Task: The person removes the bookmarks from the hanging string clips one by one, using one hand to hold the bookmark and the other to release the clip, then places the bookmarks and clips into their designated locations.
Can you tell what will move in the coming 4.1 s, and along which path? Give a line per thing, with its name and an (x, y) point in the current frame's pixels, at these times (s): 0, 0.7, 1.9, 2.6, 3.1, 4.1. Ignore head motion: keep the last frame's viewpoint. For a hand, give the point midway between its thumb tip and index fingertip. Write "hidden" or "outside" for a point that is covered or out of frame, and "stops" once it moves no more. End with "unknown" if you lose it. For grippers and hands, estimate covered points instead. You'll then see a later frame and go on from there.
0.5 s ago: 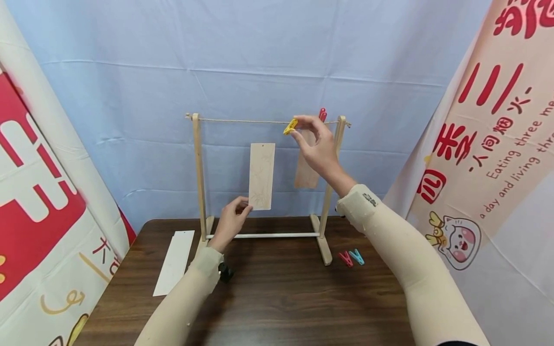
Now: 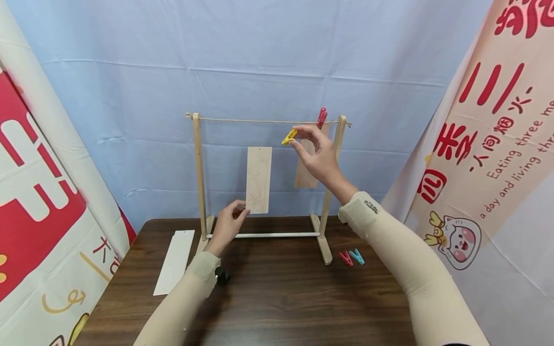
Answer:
pale wooden bookmark: (259, 180) (252, 184) (248, 191) (244, 197) (240, 203) (229, 212)
yellow clothespin: (289, 137) (294, 150) (297, 174) (301, 182) (303, 189) (312, 204)
left hand: (256, 208) (251, 212) (246, 219) (243, 225) (239, 232) (229, 240)
right hand: (298, 136) (302, 150) (303, 172) (309, 182) (311, 189) (318, 203)

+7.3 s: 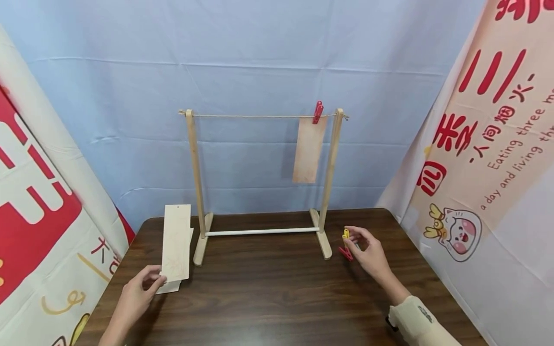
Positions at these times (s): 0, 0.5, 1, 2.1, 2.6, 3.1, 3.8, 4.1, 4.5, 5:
pale wooden bookmark: (177, 243) (168, 248) (166, 252) (171, 256) stops
yellow clothespin: (346, 235) (348, 240) (348, 244) (357, 255) (357, 261) stops
left hand: (173, 274) (166, 278) (160, 281) (160, 283) (161, 285) stops
right hand: (352, 235) (353, 239) (353, 243) (360, 253) (359, 259) (359, 263) stops

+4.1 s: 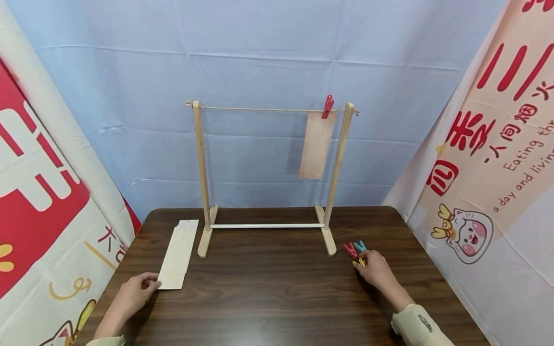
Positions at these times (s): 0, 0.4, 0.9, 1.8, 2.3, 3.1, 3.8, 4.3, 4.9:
pale wooden bookmark: (177, 257) (178, 256) (176, 257) (166, 264) stops
left hand: (167, 278) (167, 279) (167, 279) (168, 271) (175, 265) (193, 250) (206, 238) (225, 228) (243, 221)
right hand: (363, 261) (363, 261) (363, 261) (362, 251) (357, 243) (348, 228) (343, 217) (342, 210) (344, 202)

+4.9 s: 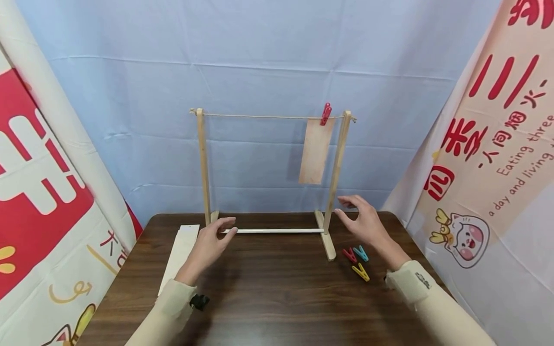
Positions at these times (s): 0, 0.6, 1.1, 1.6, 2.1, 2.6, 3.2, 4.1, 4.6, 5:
left hand: (243, 225) (256, 215) (266, 210) (269, 205) (273, 200) (280, 195) (287, 191) (295, 189) (299, 188) (300, 188)
right hand: (343, 206) (340, 196) (336, 188) (334, 180) (332, 172) (333, 165) (335, 151) (335, 130) (338, 121) (338, 116)

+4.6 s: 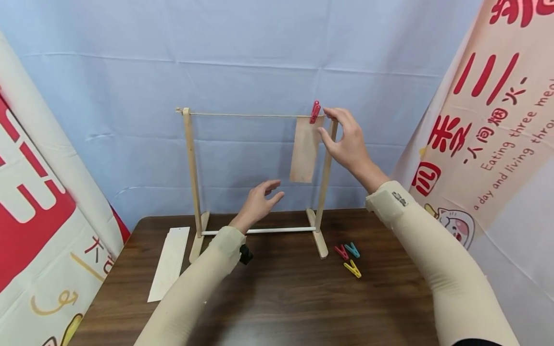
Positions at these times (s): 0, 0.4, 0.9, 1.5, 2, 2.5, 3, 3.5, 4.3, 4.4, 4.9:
pinkish wooden bookmark: (306, 150) (306, 150) (306, 150) (306, 150) (307, 152) (306, 155) (303, 155) (301, 155) (294, 161) (294, 161) (290, 166)
left hand: (290, 187) (291, 187) (294, 183) (297, 179) (302, 181) (301, 186) (297, 185) (295, 186) (289, 193) (288, 193) (285, 198)
right hand: (327, 120) (327, 115) (327, 110) (321, 106) (321, 105) (322, 105) (322, 108) (325, 109) (327, 107) stops

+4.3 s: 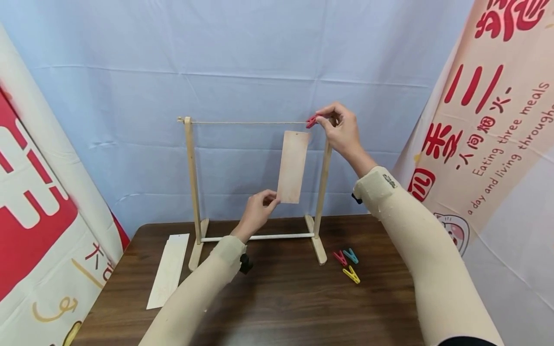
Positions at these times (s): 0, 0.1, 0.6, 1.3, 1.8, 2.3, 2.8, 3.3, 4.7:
pinkish wooden bookmark: (293, 167) (293, 167) (289, 172) (283, 177) (275, 178) (269, 181) (266, 183) (264, 186) (250, 203)
red clothespin: (313, 121) (313, 121) (315, 120) (318, 122) (317, 125) (318, 132) (316, 142) (316, 154) (317, 181)
left hand: (288, 199) (287, 199) (284, 204) (277, 208) (272, 210) (267, 211) (265, 214) (263, 217) (249, 233)
right hand: (323, 116) (324, 116) (326, 115) (329, 117) (330, 122) (329, 130) (326, 138) (324, 150) (323, 176)

